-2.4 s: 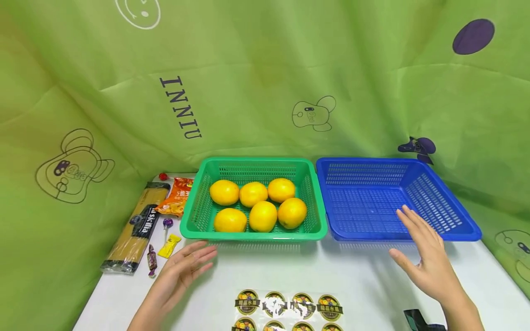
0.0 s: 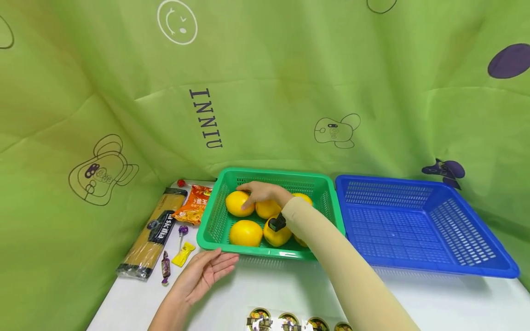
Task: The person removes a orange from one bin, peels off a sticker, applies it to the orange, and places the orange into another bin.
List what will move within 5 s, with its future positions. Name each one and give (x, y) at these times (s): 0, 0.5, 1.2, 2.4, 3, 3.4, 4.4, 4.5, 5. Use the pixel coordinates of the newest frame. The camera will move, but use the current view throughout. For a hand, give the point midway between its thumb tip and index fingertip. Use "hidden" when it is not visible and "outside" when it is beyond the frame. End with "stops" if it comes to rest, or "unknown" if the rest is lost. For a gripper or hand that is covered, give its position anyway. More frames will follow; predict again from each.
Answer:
orange: (240, 204) (237, 202) (252, 203) (308, 290) (307, 289) (306, 290) (307, 289) (307, 289) (305, 283)
left hand: (221, 251) (222, 251) (221, 250) (221, 247) (221, 247) (221, 247) (221, 247) (224, 249) (256, 294)
right hand: (237, 198) (235, 199) (252, 200) (310, 289) (309, 288) (309, 288) (310, 287) (311, 287) (332, 293)

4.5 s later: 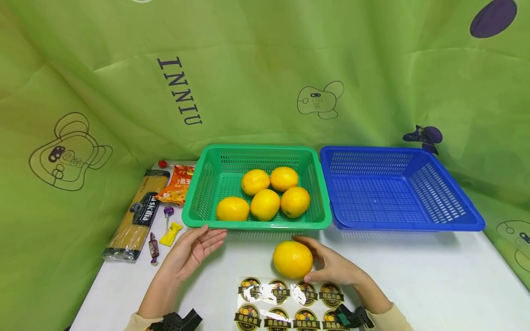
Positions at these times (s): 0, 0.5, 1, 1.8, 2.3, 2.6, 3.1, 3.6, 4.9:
round black and gold sticker: (250, 290) (250, 290) (250, 290) (250, 290) (250, 290) (250, 290) (250, 290) (253, 294) (286, 275)
left hand: (211, 229) (246, 269) (251, 291) (252, 294) (251, 293) (251, 293) (251, 292) (251, 291) (278, 279)
right hand: (299, 258) (319, 261) (269, 295) (257, 294) (255, 292) (255, 292) (254, 295) (259, 294) (295, 274)

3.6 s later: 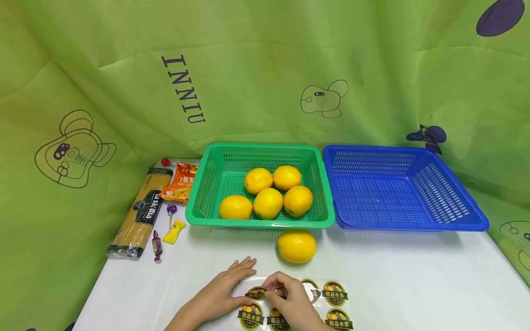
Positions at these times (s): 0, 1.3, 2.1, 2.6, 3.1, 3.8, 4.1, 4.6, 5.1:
round black and gold sticker: (256, 292) (289, 274) (299, 249) (299, 248) (299, 250) stops
left hand: (254, 289) (281, 278) (292, 252) (288, 251) (299, 253) stops
right hand: (262, 292) (298, 273) (309, 248) (310, 246) (309, 249) (300, 250) stops

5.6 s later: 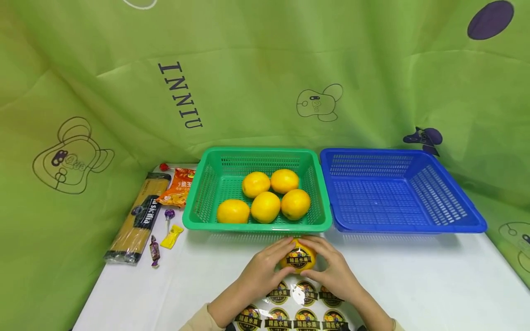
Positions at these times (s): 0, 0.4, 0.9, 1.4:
right hand: (299, 258) (301, 256) (304, 256) (353, 249)

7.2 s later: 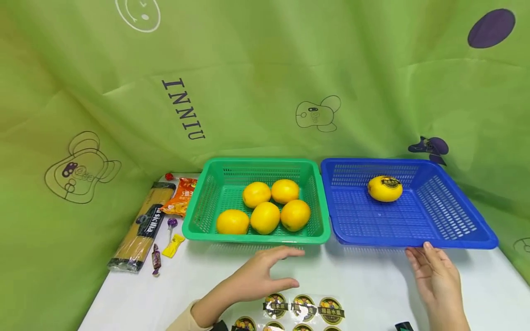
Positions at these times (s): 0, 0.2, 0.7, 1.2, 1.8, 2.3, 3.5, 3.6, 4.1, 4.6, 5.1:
orange: (257, 194) (257, 194) (257, 194) (257, 194) (257, 194) (255, 196) (263, 187) (274, 196) (308, 267) (290, 272) (291, 271)
left hand: (303, 271) (280, 274) (257, 252) (251, 244) stops
right hand: (428, 247) (418, 251) (388, 257) (310, 197) (258, 181) (252, 190) (261, 183) (271, 191) (308, 263) (288, 268) (288, 268)

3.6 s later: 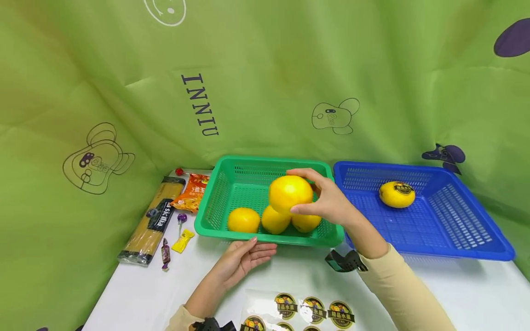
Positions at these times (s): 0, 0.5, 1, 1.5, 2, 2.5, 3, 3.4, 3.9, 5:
orange: (291, 196) (323, 269) (302, 273) stops
left hand: (263, 243) (263, 241) (264, 241) (263, 241) (264, 241) (265, 245) (277, 297) (277, 302) (281, 308) (282, 305)
right hand: (288, 191) (323, 265) (299, 269) (300, 270) (300, 273) (307, 273) (325, 288) (302, 307) (295, 309) (296, 314)

